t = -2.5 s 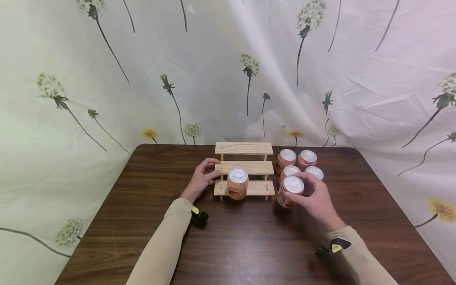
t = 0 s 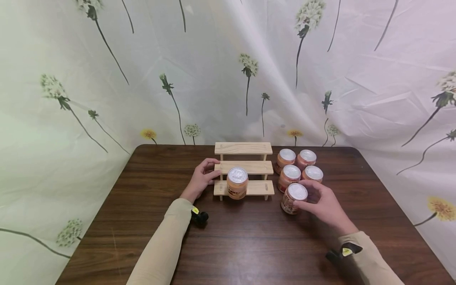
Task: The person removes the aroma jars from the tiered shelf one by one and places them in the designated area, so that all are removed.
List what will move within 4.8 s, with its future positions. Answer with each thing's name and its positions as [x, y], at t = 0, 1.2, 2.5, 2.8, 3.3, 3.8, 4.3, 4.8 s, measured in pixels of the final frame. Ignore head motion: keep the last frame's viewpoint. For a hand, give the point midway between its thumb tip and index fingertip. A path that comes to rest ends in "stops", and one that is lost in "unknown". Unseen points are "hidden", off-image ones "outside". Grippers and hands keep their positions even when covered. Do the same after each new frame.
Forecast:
orange aroma jar with silver lid: [237, 183] [237, 183] [238, 184] [238, 186] [249, 186] [272, 182] [295, 180] [317, 179]
right hand: [286, 193] [241, 181] [225, 180] [225, 181] [236, 179] [260, 175] [284, 172] [307, 171]

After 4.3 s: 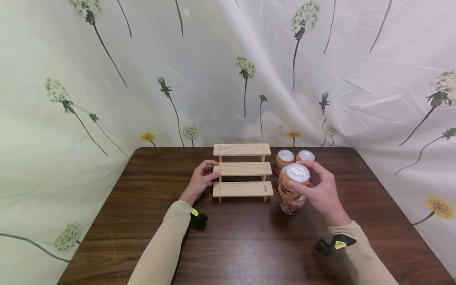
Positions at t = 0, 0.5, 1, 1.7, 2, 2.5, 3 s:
orange aroma jar with silver lid: [294, 180] [315, 179] [328, 183] [323, 194] [319, 197] stops
right hand: [283, 173] [306, 172] [318, 176] [312, 187] [309, 190] stops

